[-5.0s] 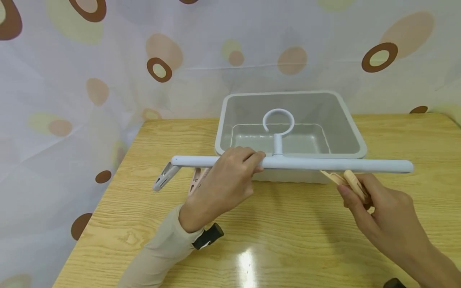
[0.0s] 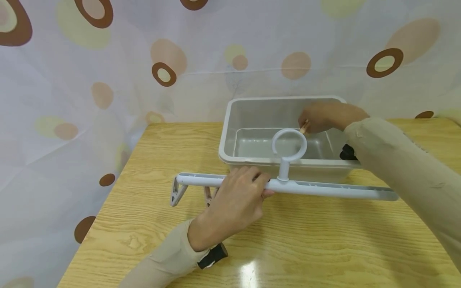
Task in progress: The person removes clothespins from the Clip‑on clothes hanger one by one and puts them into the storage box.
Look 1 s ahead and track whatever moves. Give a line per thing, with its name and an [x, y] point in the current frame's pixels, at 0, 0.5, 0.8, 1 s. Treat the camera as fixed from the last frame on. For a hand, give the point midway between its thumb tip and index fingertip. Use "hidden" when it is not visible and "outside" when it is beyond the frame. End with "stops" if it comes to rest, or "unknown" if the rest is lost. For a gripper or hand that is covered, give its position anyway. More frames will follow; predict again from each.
yellow clothespin: [305, 127] [311, 144] [315, 154] [315, 154]

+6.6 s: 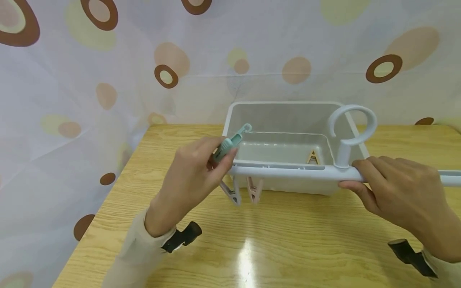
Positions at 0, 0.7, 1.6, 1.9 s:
white clip-on clothes hanger: [341, 172] [347, 183] [344, 188] hidden
teal clothespin: [228, 146] [237, 126] [291, 109] hidden
pink clothespin: [255, 190] [261, 206] [263, 211] hidden
gray clothespin: [233, 192] [235, 208] [238, 213] hidden
left hand: [237, 152] [240, 137] [286, 111] unknown
right hand: [357, 180] [361, 187] [362, 194] unknown

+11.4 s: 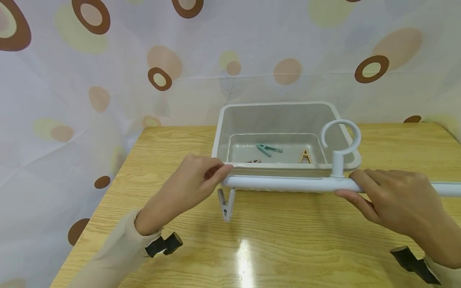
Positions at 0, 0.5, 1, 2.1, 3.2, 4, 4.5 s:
white clip-on clothes hanger: [337, 183] [334, 181] [332, 174] [331, 176] [328, 179] stops
gray clothespin: [227, 206] [224, 206] [225, 201] [212, 192] [213, 196] stops
left hand: [232, 175] [232, 186] [239, 199] [227, 194] stops
right hand: [354, 190] [350, 186] [349, 182] [345, 183] [342, 185] stops

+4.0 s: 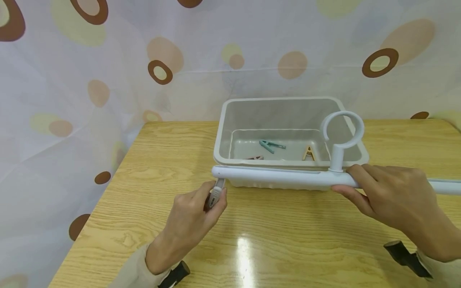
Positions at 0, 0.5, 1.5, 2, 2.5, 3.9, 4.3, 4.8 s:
white clip-on clothes hanger: [335, 178] [335, 177] [342, 173] [346, 173] [357, 172] [352, 186] [349, 192] [344, 197]
gray clothespin: [215, 194] [214, 196] [213, 193] [213, 188] [219, 171] [221, 149] [229, 145] [240, 135]
left hand: [228, 190] [227, 190] [224, 190] [219, 185] [225, 172] [225, 148] [234, 146] [243, 137]
right hand: [349, 184] [349, 184] [358, 184] [362, 183] [373, 184] [369, 196] [366, 200] [362, 205]

